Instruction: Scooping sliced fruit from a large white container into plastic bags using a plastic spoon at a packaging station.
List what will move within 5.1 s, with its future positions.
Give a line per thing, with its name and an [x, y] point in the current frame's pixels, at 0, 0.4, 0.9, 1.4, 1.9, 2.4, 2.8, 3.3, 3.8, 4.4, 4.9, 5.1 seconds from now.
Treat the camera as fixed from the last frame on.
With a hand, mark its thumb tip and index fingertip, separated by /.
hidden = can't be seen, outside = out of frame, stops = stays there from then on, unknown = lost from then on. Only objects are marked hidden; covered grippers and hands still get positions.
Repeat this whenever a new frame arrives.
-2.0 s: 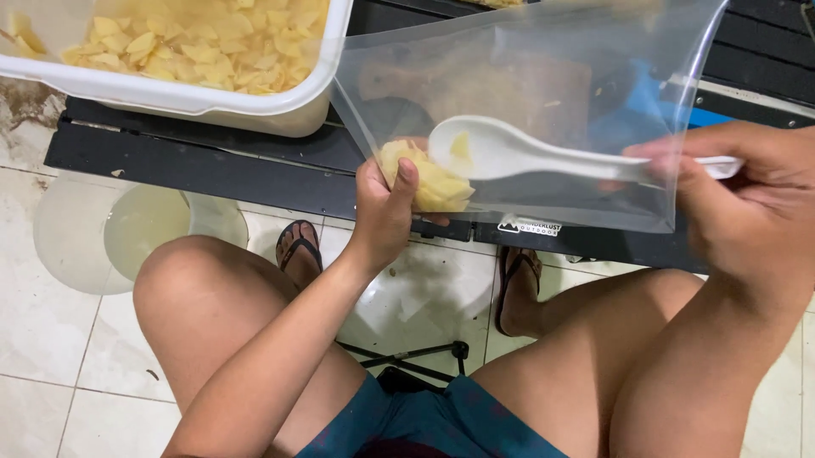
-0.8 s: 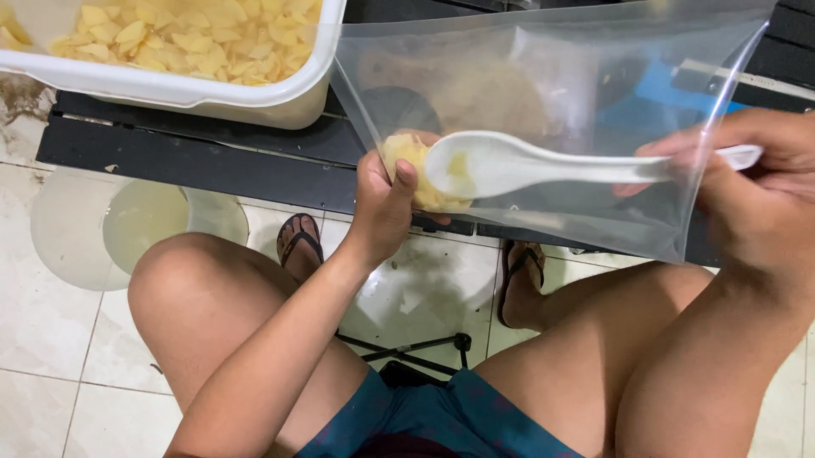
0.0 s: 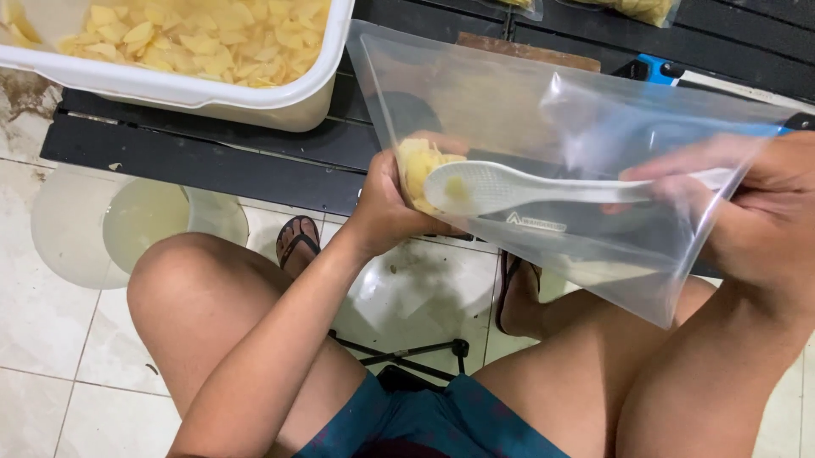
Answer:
white plastic spoon: [560, 191] [575, 181] [571, 178] [572, 162] [574, 195] [574, 193] [589, 175] [583, 187] [595, 177] [582, 181] [579, 188] [568, 187]
right hand: [659, 184]/[643, 172] [690, 190]/[672, 176] [672, 192]/[659, 174] [654, 176]/[648, 158] [669, 206]/[655, 190] [675, 205]/[660, 185] [693, 187]/[676, 172] [681, 198]/[665, 184] [702, 195]/[682, 177] [677, 204]/[668, 187] [643, 213]/[648, 189] [634, 210]/[636, 186]

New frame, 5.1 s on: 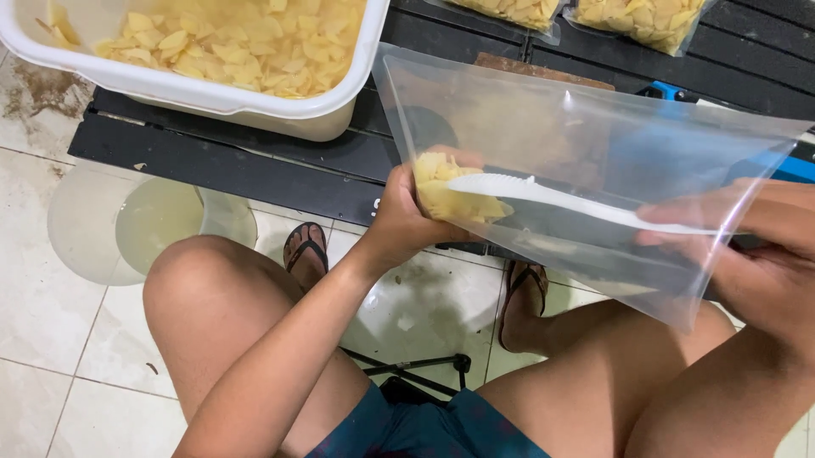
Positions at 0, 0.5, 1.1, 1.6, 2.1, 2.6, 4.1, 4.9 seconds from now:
clear plastic bag with yellow slices: [577, 176] [575, 174] [567, 172] [561, 176] [557, 194] [561, 199] [614, 122] [596, 126]
white plastic spoon: [588, 207] [591, 211] [587, 209] [588, 211] [585, 226] [583, 231] [656, 143] [635, 158]
left hand: [479, 238]/[477, 173] [476, 237]/[475, 170] [476, 228]/[471, 171] [477, 233]/[469, 173] [461, 239]/[470, 168] [451, 232]/[470, 170] [513, 199]/[503, 130] [510, 185]/[505, 130]
right hand: [655, 235]/[657, 210] [668, 237]/[671, 216] [665, 236]/[667, 209] [667, 227]/[673, 205] [660, 239]/[655, 224] [666, 244]/[661, 225] [755, 150]/[763, 133] [735, 157]/[740, 135]

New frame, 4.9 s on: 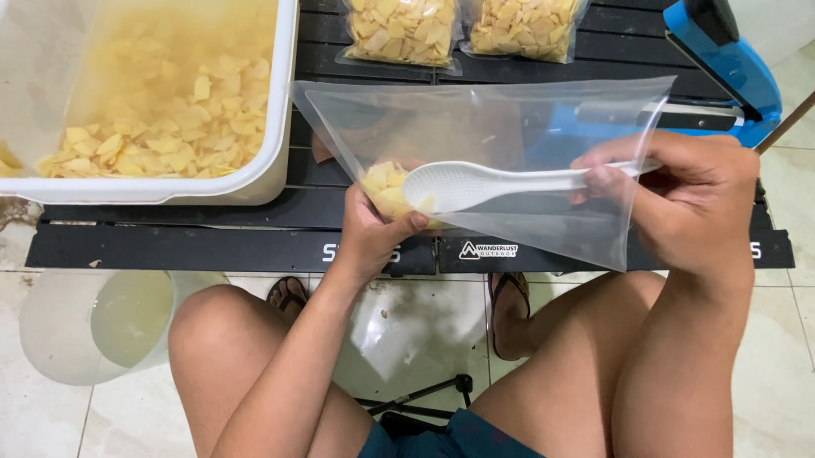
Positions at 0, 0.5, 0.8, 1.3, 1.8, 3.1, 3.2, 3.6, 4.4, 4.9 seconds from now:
clear plastic bag with yellow slices: [490, 159] [473, 133] [399, 77] [84, 81] outside outside outside outside outside outside
white plastic spoon: [522, 182] [554, 136] [663, 43] [553, 92] [455, 121] [224, 66] [219, 62] [239, 65] [223, 120] [205, 123]
left hand: [428, 219]/[421, 172] [413, 203]/[403, 161] [349, 190]/[351, 137] [97, 227]/[125, 153] outside outside outside outside outside outside
right hand: [593, 171]/[592, 153] [639, 134]/[643, 126] [737, 91]/[726, 86] [632, 103]/[615, 104] [524, 128]/[513, 125] [263, 49]/[247, 40] [256, 36]/[240, 27] [239, 12]/[245, 12] [243, 103]/[239, 99] [234, 104]/[227, 102]

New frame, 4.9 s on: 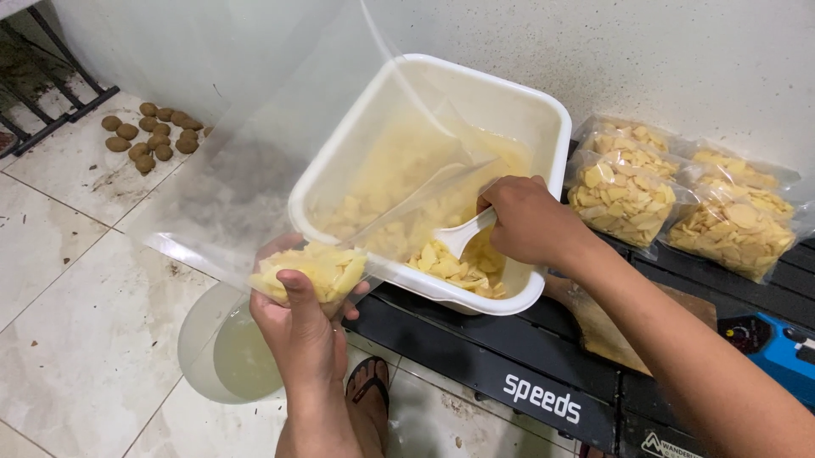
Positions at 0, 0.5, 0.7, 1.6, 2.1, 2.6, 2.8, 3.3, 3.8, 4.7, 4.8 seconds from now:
clear plastic bag with yellow slices: [316, 165] [320, 165] [320, 165] [330, 164] [332, 164] [337, 164] [338, 165] [341, 163] stops
white plastic spoon: [469, 229] [467, 225] [464, 223] [463, 241] [457, 245] [451, 253] [447, 255] [442, 258] [456, 246] [442, 246] [436, 251]
left hand: [284, 276]/[298, 237] [284, 275]/[300, 236] [284, 275]/[300, 236] [295, 271]/[307, 235] [295, 269]/[309, 233] [299, 268]/[312, 234] [302, 268]/[314, 233] stops
right hand: [508, 228]/[492, 219] [506, 227]/[485, 210] [499, 231]/[486, 204] [505, 240]/[492, 233] [502, 245]/[482, 235] [484, 256]/[485, 263] [480, 261]/[482, 270] [467, 264]/[475, 280] [486, 243]/[491, 245] [477, 242]/[478, 248] [472, 248]/[473, 261]

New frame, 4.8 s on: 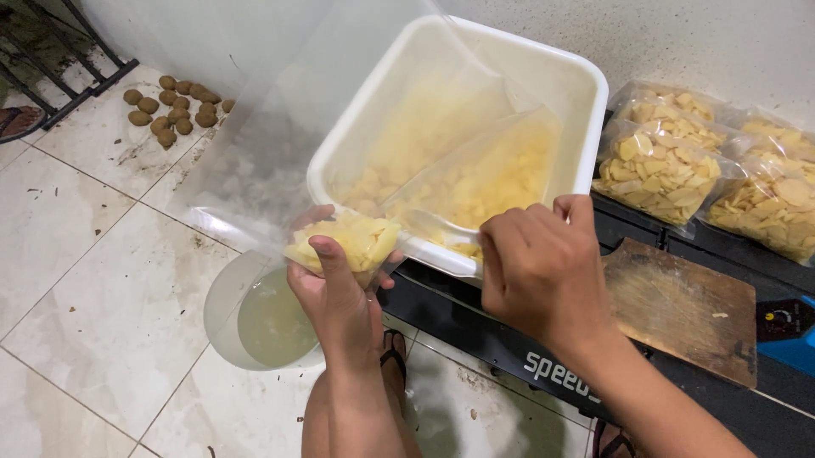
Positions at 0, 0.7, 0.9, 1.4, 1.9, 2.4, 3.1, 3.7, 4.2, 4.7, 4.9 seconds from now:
clear plastic bag with yellow slices: [357, 137] [315, 139] [320, 140] [400, 154] [631, 310] [680, 340] [707, 356] [727, 342] [751, 377] [764, 391] [776, 401]
white plastic spoon: [453, 230] [430, 201] [440, 189] [657, 236] outside outside outside outside outside [763, 404] [776, 414]
spoonful of yellow slices: hidden [382, 201] [388, 190] [589, 220] [769, 301] [806, 330] outside outside [694, 370] [661, 377] [667, 382]
left hand: [314, 242]/[329, 209] [272, 232]/[310, 216] [271, 233]/[310, 218] [345, 260]/[363, 218] [543, 383]/[527, 313] [611, 382]/[583, 322] [623, 371]/[605, 314] [629, 357]/[622, 314] [617, 342]/[646, 330] [632, 354]/[643, 334] [635, 363]/[647, 338]
right hand: [493, 228]/[493, 242] [464, 202]/[462, 208] [479, 190]/[473, 192] [705, 242]/[704, 247] outside outside outside outside outside outside outside

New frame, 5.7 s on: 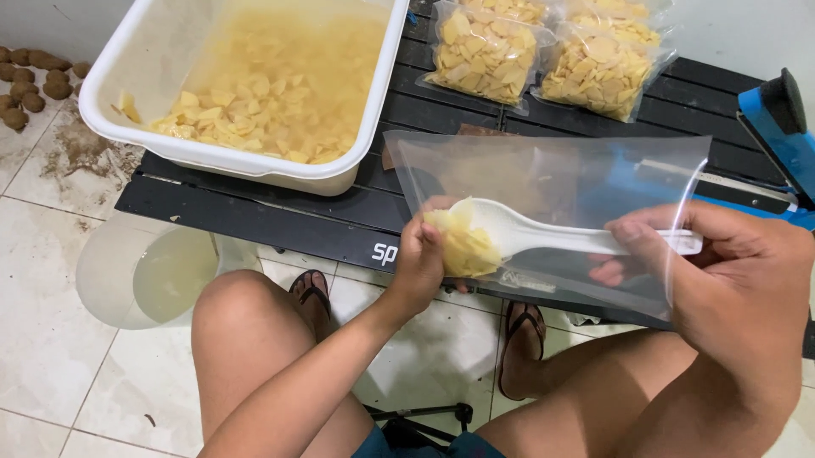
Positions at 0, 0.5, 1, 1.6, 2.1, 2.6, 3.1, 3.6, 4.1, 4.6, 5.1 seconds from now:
clear plastic bag with yellow slices: [548, 216] [547, 217] [549, 212] [546, 209] [534, 198] [541, 212] [546, 213] [542, 175] [544, 217] [541, 183] [548, 185]
white plastic spoon: [560, 237] [560, 234] [571, 230] [586, 224] [573, 234] [574, 243] [579, 252] [641, 194] [588, 258] [624, 222] [595, 235]
left hand: [429, 229]/[465, 208] [430, 228]/[467, 206] [477, 264]/[467, 208] [474, 253]/[465, 207] [430, 229]/[459, 204] [434, 232]/[465, 212] [419, 254]/[469, 212] [452, 225]/[464, 190] [424, 236]/[468, 211] [443, 223]/[467, 194] [461, 236]/[469, 188]
right hand: [623, 229]/[626, 223] [626, 226]/[628, 221] [652, 220]/[651, 218] [663, 220]/[660, 222] [649, 228]/[646, 222] [650, 237]/[648, 227] [655, 247]/[653, 234] [741, 187]/[744, 176] [642, 272]/[667, 249] [702, 217]/[714, 215] [663, 230]/[675, 226]

